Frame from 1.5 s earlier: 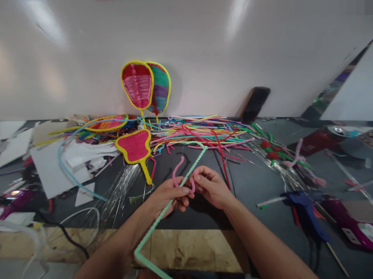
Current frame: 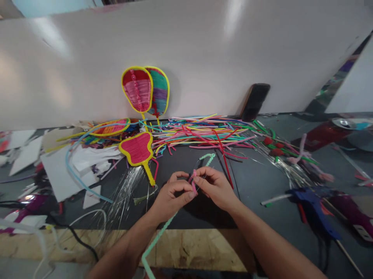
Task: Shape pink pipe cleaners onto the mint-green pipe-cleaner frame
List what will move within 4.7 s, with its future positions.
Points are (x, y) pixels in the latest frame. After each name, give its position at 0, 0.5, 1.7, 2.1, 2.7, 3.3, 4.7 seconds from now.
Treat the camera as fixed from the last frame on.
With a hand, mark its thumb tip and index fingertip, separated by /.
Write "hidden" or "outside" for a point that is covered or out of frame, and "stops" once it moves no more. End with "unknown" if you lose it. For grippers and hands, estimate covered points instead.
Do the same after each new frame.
mint-green pipe-cleaner frame with pink arms: (185, 194) (179, 185) (180, 188) (185, 193) (187, 197) (185, 195) (180, 188)
left hand: (195, 193)/(196, 196) (185, 182)/(187, 183) (187, 183)/(189, 187) (194, 190)/(194, 191) (195, 193)/(195, 206) (193, 193)/(194, 200) (186, 183)/(188, 187)
right hand: (194, 177)/(193, 177) (194, 178)/(195, 182) (203, 169)/(200, 169) (198, 174)/(196, 178) (198, 179)/(192, 177) (197, 176)/(198, 180) (201, 170)/(199, 171)

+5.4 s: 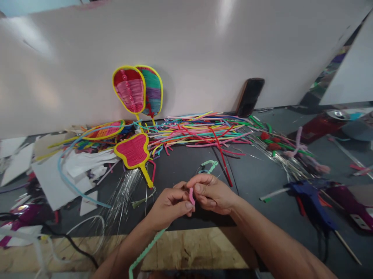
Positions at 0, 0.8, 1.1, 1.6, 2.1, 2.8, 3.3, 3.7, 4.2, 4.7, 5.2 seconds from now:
mint-green pipe-cleaner frame with pink arms: (185, 205) (187, 204) (185, 199) (179, 191) (183, 192) (180, 186) (173, 190) (171, 189) (171, 190) (169, 191) (175, 193)
left hand: (194, 204)/(192, 216) (193, 198)/(193, 215) (191, 200)/(192, 203) (181, 183)/(183, 184) (183, 182)/(186, 182) (183, 184)/(185, 184) (186, 186)/(182, 183) (186, 182)/(179, 182) (185, 182)/(181, 184) (183, 183)/(177, 181) (188, 187)/(182, 186)
right hand: (195, 187)/(186, 186) (192, 189)/(188, 191) (192, 179)/(192, 183) (192, 186)/(185, 186) (198, 177)/(193, 179) (199, 173)/(197, 174) (193, 177)/(192, 179) (190, 181)/(193, 175) (189, 178)/(196, 178) (197, 173)/(191, 168) (195, 185)/(190, 184)

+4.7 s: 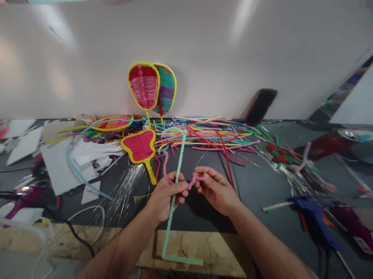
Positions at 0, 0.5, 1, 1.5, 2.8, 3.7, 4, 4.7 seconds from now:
left hand: (190, 183)/(183, 181) (193, 188)/(187, 185) (195, 189)/(185, 188) (197, 189)/(187, 188) (195, 189)/(185, 189) (192, 184)/(183, 183) stops
right hand: (204, 175)/(197, 169) (202, 186)/(196, 185) (200, 180)/(199, 186) (200, 180)/(198, 173) (200, 188)/(201, 181) (202, 180)/(195, 179) (197, 179)/(196, 181) (197, 177)/(197, 177)

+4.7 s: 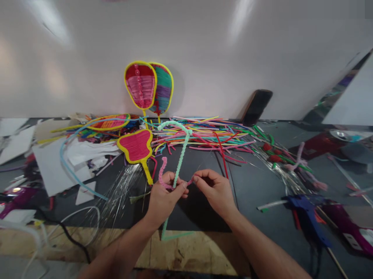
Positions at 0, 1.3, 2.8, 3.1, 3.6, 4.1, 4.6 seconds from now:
mint-green pipe-cleaner frame with pink arms: (174, 189) (177, 192) (179, 203) (173, 211) (168, 207) (167, 207) (165, 208)
left hand: (188, 183)/(182, 185) (193, 190)/(183, 187) (186, 197)/(192, 182) (190, 192)/(187, 180) (189, 189)/(188, 187) (191, 189)/(189, 190) (191, 188)/(187, 192)
right hand: (194, 177)/(194, 177) (202, 184)/(200, 189) (196, 180)/(193, 181) (190, 186)/(185, 187) (192, 184)/(189, 181) (192, 186)/(190, 186) (192, 188)/(191, 188)

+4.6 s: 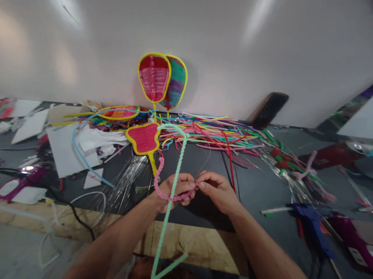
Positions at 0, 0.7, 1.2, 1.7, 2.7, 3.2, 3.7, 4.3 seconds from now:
mint-green pipe-cleaner frame with pink arms: (171, 200) (171, 205) (177, 210) (172, 203) (184, 204) (184, 194) (190, 180) (190, 179)
left hand: (198, 183)/(193, 188) (197, 189)/(194, 192) (197, 190)/(193, 195) (200, 190)/(196, 194) (194, 192)/(191, 195) (198, 182)/(197, 184) (196, 180)/(193, 177) (197, 179)/(192, 176)
right hand: (199, 184)/(197, 184) (197, 188)/(199, 187) (194, 186)/(199, 185) (198, 184)/(199, 184) (195, 184)/(199, 186) (205, 173)/(203, 177) (216, 169)/(210, 170) (209, 172)/(209, 169)

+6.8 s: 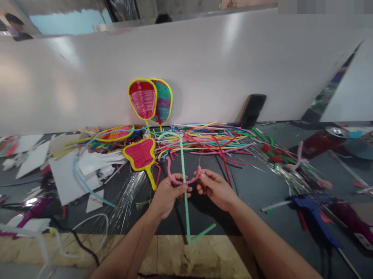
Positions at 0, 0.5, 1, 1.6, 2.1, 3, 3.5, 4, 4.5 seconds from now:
mint-green pipe-cleaner frame with pink arms: (185, 184) (186, 185) (185, 185) (186, 185) (187, 185) (189, 187) (178, 178) stops
left hand: (190, 185)/(186, 179) (189, 184)/(186, 178) (188, 183)/(184, 182) (190, 185)/(187, 184) (191, 185)/(187, 183) (193, 186)/(190, 182) (182, 176)/(179, 173) (181, 178)/(177, 172) (179, 178)/(175, 174)
right hand: (200, 174)/(196, 174) (193, 182)/(194, 181) (192, 184)/(193, 182) (191, 185)/(192, 184) (199, 176)/(196, 173) (204, 170)/(201, 169) (206, 170)/(202, 167) (207, 158)/(201, 153) (209, 146)/(205, 145)

